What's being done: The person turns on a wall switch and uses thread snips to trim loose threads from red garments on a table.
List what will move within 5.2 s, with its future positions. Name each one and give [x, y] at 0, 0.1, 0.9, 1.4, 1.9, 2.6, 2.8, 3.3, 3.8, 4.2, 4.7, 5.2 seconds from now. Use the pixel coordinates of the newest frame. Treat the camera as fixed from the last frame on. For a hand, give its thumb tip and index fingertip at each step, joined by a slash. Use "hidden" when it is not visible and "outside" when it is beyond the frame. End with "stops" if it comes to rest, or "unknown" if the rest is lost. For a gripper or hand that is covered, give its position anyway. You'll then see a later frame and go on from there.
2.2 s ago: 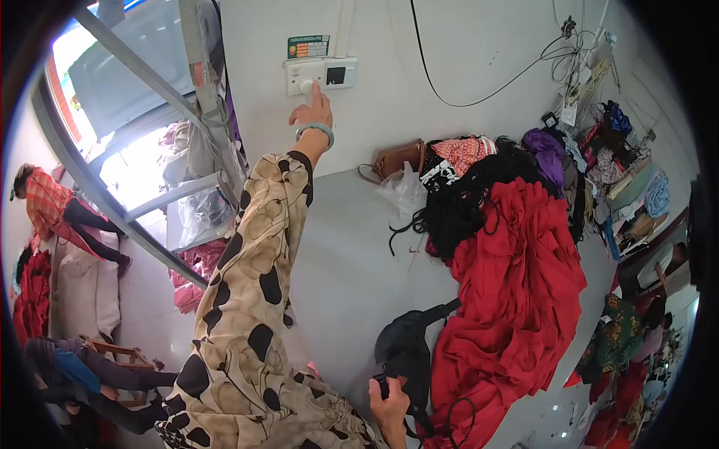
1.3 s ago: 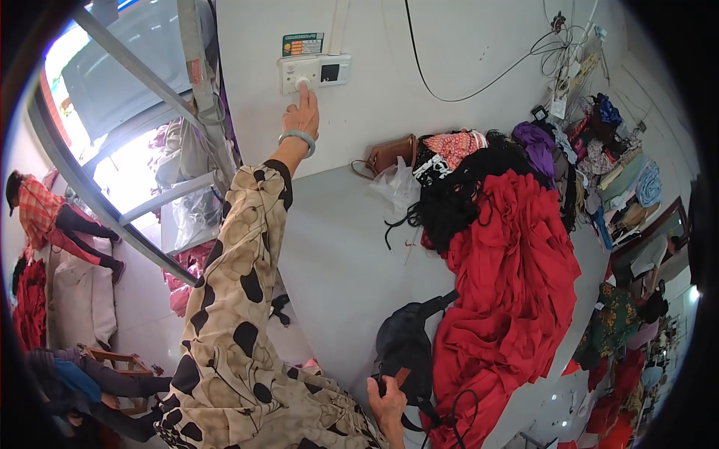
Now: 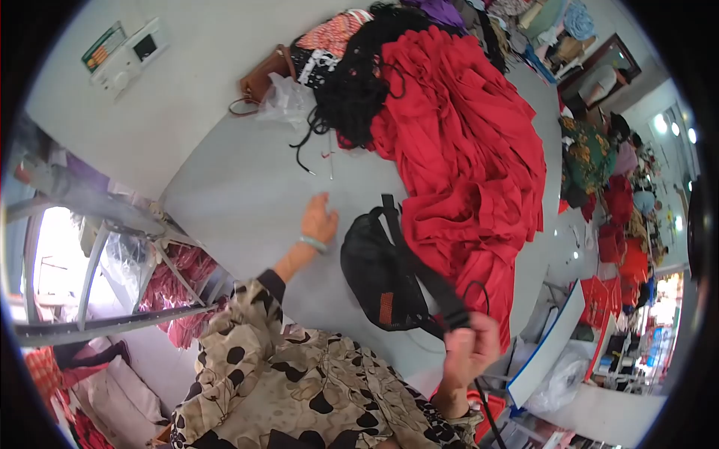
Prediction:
black waist bag: [380, 275] [381, 274] [374, 288] [365, 289] [460, 362] [578, 324] [563, 299] [530, 283] [518, 279] stops
red elastic-waist pants: [461, 253] [461, 253] [461, 253] [461, 253] [461, 253] [463, 265] [441, 271] [402, 264] [407, 264] [406, 252] [399, 243] [403, 258]
left hand: [333, 210]/[326, 196] [333, 190]/[326, 178] [335, 244]/[331, 243] [336, 249]/[333, 247] [432, 287]/[449, 278] [464, 286]/[478, 270] [433, 287]/[448, 274] [393, 266]/[407, 255] [391, 272]/[407, 265] [419, 329]/[435, 304] [417, 329]/[431, 303] [348, 193]/[341, 183]
right hand: [460, 329]/[465, 321] [394, 340]/[409, 326] [394, 326]/[401, 323] [391, 357]/[390, 357] [570, 397]/[546, 379] [664, 314]/[653, 304] [640, 287]/[627, 284] [616, 294]/[605, 289] [490, 375]/[485, 369] [360, 208]/[357, 198] [352, 180]/[361, 179] [411, 226]/[414, 238]

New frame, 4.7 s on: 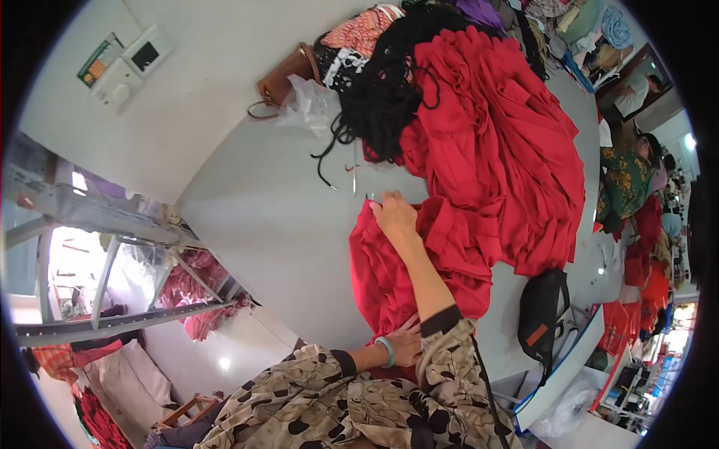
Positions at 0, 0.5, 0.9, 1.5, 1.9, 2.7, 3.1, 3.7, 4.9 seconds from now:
red elastic-waist pants: [421, 269] [424, 288] [427, 287] [427, 287] [421, 288] [406, 298] [414, 306] [401, 307] [403, 308]
blue thread snips: [371, 199] [368, 210] [356, 220] [425, 337] [482, 234] [460, 323] [479, 325] [441, 345] [437, 338]
left hand: [427, 365]/[445, 342] [369, 217]/[363, 206] [358, 220]/[351, 216] [410, 347]/[412, 332] [418, 275]/[417, 266] [383, 334]/[395, 327] [392, 331]/[403, 325] [409, 347]/[400, 339] [390, 382]/[389, 381]
right hand: [375, 202]/[385, 201] [435, 259]/[437, 272] [396, 286]/[407, 268] [430, 324]/[419, 322] [478, 236]/[485, 241] [456, 323]/[466, 318] [469, 322]/[472, 320] [433, 341]/[431, 347] [428, 344]/[419, 341]

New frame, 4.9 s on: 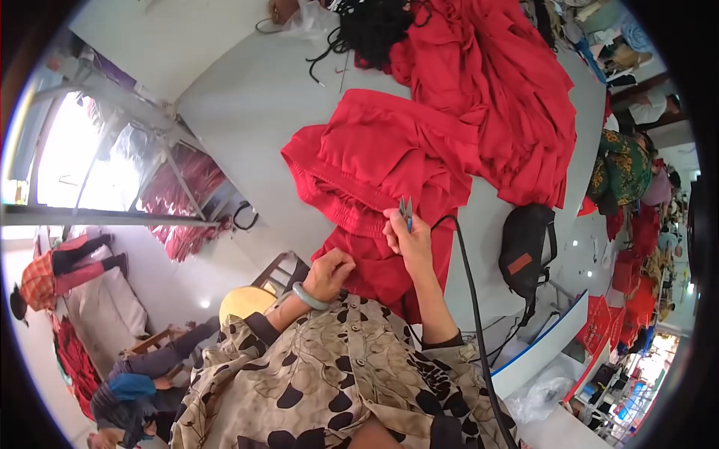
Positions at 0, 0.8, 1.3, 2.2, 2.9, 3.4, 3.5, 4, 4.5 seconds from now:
red elastic-waist pants: [376, 196] [374, 196] [372, 197] [362, 192] [356, 190] stops
blue thread snips: [407, 214] [370, 235] [357, 262] [360, 249] [351, 249] [349, 243] [351, 243] [344, 242] [353, 247]
left hand: [351, 265]/[350, 266] [334, 238]/[333, 234] [359, 237]/[355, 246] [339, 245]/[345, 250] [332, 244]/[335, 248] [335, 253]/[332, 252] [338, 254]/[335, 252] [339, 256]/[335, 255] [336, 262]/[333, 260]
right hand: [396, 214]/[386, 214] [355, 236]/[358, 241] [347, 258]/[349, 254] [357, 232]/[353, 255] [349, 231]/[347, 253] [348, 227]/[349, 250] [349, 229]/[350, 251] [347, 239]/[349, 256] [352, 240]/[351, 252]

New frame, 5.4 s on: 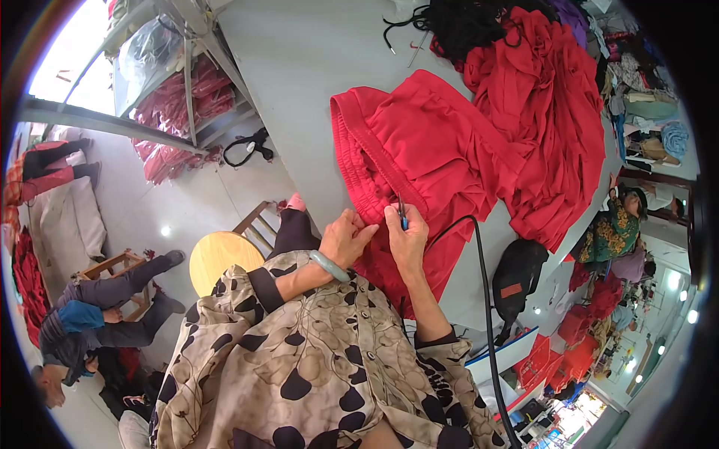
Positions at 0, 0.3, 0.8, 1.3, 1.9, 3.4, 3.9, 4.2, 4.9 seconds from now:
blue thread snips: [402, 214] [392, 216] [393, 213] [386, 246] [383, 240] [370, 233] [367, 224] [400, 222] [403, 195]
left hand: [371, 226]/[356, 226] [361, 227]/[354, 221] [367, 231]/[363, 226] [366, 231]/[363, 234] [364, 233]/[361, 237] [346, 236]/[350, 232] [346, 240]/[348, 236] [334, 234]/[332, 234] [372, 210]/[370, 219]
right hand: [390, 208]/[391, 211] [381, 208]/[383, 211] [382, 207]/[383, 211] [395, 230]/[378, 251] [388, 224]/[374, 245] [375, 218]/[362, 239] [376, 220]/[366, 237] [384, 218]/[386, 209] [386, 198]/[388, 196]

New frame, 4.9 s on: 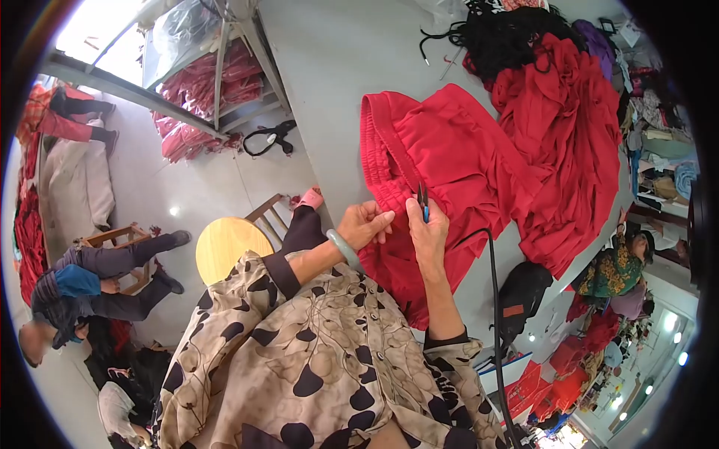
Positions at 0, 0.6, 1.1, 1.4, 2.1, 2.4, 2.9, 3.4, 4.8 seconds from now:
red elastic-waist pants: [427, 196] [428, 196] [412, 189] [426, 177] [435, 194] [428, 192] [427, 184] stops
blue thread snips: [424, 203] [388, 218] [413, 228] [487, 212] [486, 199] [475, 197] [446, 182] [434, 188] [428, 184]
left hand: [392, 214]/[389, 222] [377, 203]/[378, 214] [377, 189]/[377, 201] [409, 160]/[406, 179] [431, 165]/[426, 166] [421, 171]/[415, 174] [416, 173]/[425, 162] [417, 176]/[427, 168] [413, 193]/[406, 203]
right hand: [407, 203]/[409, 203] [385, 215]/[393, 210] [409, 221]/[415, 216] [471, 204]/[471, 218] [477, 190]/[479, 209] [471, 186]/[465, 199] [464, 167]/[435, 179] [441, 175]/[428, 199] [437, 172]/[424, 193]

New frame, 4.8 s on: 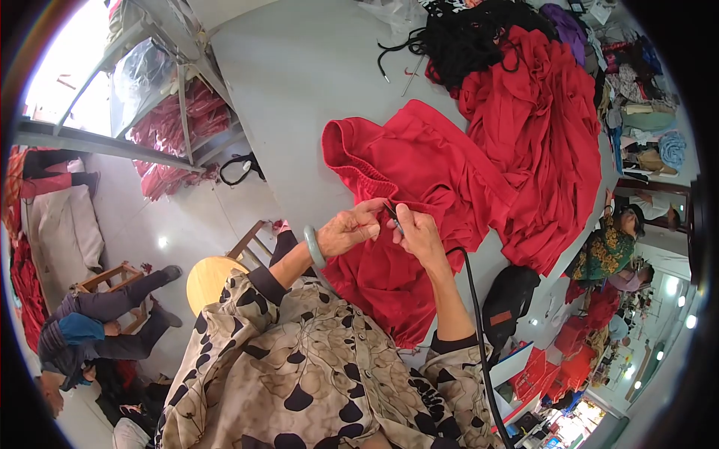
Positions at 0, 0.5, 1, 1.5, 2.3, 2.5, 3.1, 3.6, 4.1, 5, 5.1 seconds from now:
red elastic-waist pants: [391, 219] [390, 217] [390, 217] [390, 220] [423, 224] [424, 223] [410, 217] [405, 213] [402, 212] [399, 219] [401, 218]
blue thread snips: [394, 218] [398, 213] [432, 205] [429, 194] [410, 219] [406, 218] [420, 220] [412, 213] [407, 213] [425, 265] [429, 269]
left hand: [378, 231]/[373, 241] [375, 223]/[375, 236] [232, 229]/[216, 202] [393, 204]/[403, 188] [396, 199]/[398, 198] [397, 200]/[400, 199] [402, 198]/[405, 197] [401, 197]/[405, 197] [398, 197]/[403, 197] [375, 230]/[393, 222] [349, 190]/[368, 174]
right hand: [401, 205]/[391, 226] [405, 212]/[396, 227] [426, 197]/[426, 190] [420, 191]/[419, 189] [409, 213]/[415, 214] [403, 214]/[411, 213] [421, 230]/[430, 213] [411, 223]/[420, 205] [408, 223]/[416, 206] [412, 260]/[424, 255] [417, 265]/[429, 260]

